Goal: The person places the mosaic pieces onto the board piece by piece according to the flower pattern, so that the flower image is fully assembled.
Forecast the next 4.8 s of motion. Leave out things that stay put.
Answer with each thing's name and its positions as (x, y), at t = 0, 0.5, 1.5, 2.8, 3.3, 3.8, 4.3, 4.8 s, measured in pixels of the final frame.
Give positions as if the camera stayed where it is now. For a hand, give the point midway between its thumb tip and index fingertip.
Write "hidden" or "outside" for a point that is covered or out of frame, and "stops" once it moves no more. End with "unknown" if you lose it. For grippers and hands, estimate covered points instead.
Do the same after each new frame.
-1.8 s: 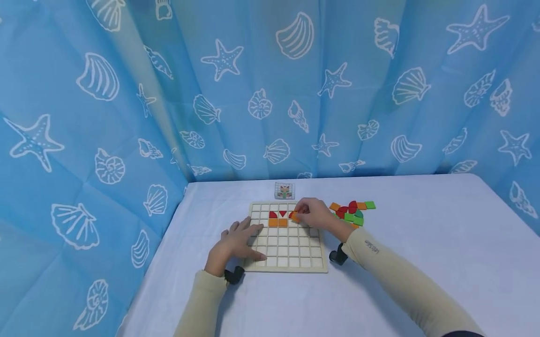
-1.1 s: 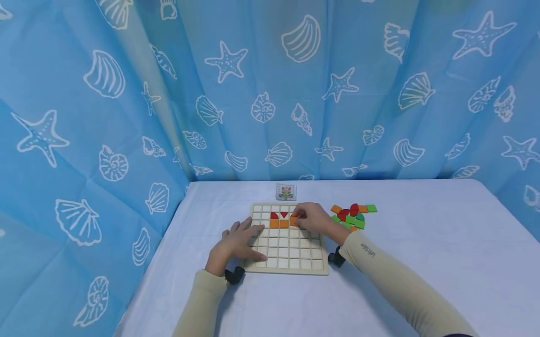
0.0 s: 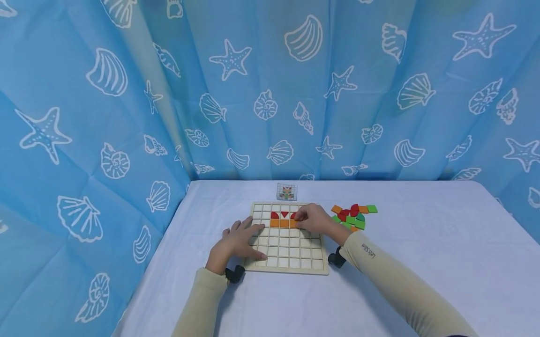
right hand: (298, 221) (298, 221) (299, 221) (316, 206) (324, 198) (335, 199) (334, 204) (334, 207)

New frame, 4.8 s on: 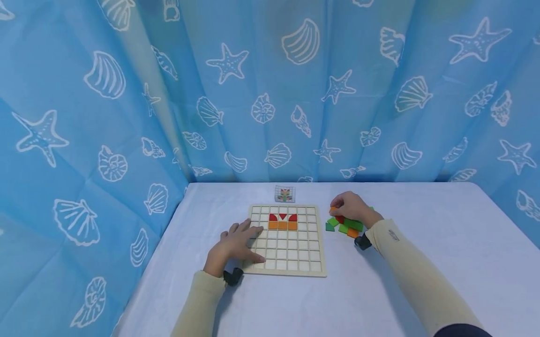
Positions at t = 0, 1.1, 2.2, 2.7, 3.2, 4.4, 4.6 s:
orange square tile: (333, 210) (330, 197) (302, 213) (284, 227) (283, 231) stops
right hand: (332, 209) (328, 196) (304, 209) (290, 224) (286, 228) stops

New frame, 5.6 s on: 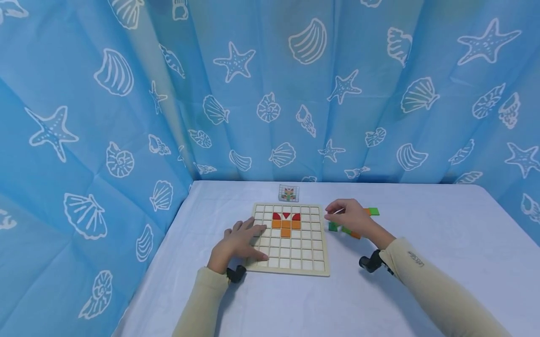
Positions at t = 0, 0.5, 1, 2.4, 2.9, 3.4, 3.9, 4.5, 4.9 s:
dark green quarter-circle tile: (332, 227) (332, 227) (331, 228) (327, 219) (324, 218) (323, 218) (305, 224) (282, 223) (277, 225)
right hand: (327, 212) (332, 220) (328, 225) (326, 218) (323, 217) (322, 214) (306, 220) (286, 223) (280, 223)

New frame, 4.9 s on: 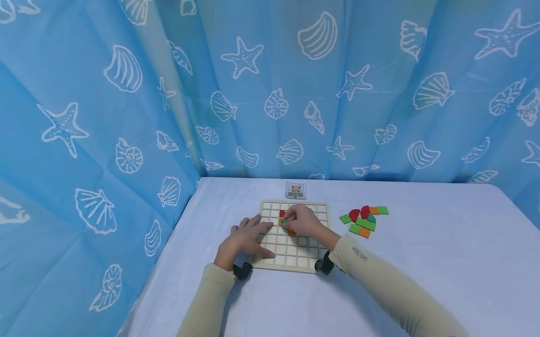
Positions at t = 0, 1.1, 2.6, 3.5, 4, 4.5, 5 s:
right hand: (287, 221) (286, 227) (310, 208) (347, 203) (368, 207) (369, 213) (372, 215)

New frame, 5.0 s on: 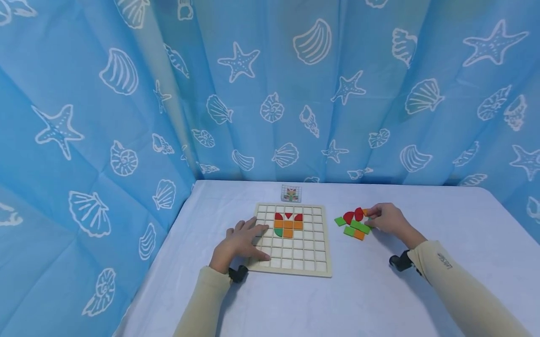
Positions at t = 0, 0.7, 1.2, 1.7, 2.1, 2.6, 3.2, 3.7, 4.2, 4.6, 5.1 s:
dark green quarter-circle tile: (371, 219) (374, 215) (359, 213) (342, 214) (325, 219) (308, 226) (300, 233) stops
right hand: (366, 217) (370, 213) (357, 212) (342, 212) (327, 216) (312, 221) (301, 227) stops

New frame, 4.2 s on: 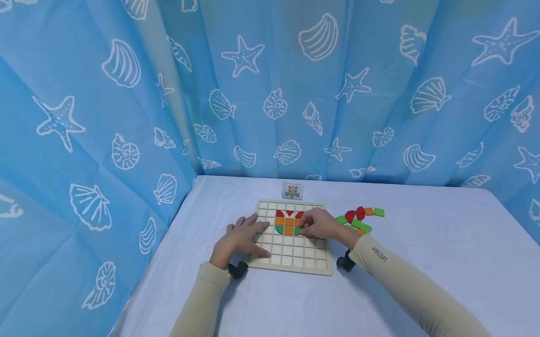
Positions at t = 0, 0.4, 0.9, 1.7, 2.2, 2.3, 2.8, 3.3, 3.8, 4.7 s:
right hand: (302, 228) (303, 228) (303, 226) (341, 216) (362, 214) (363, 213) (377, 208) (377, 208) (377, 210) (381, 210)

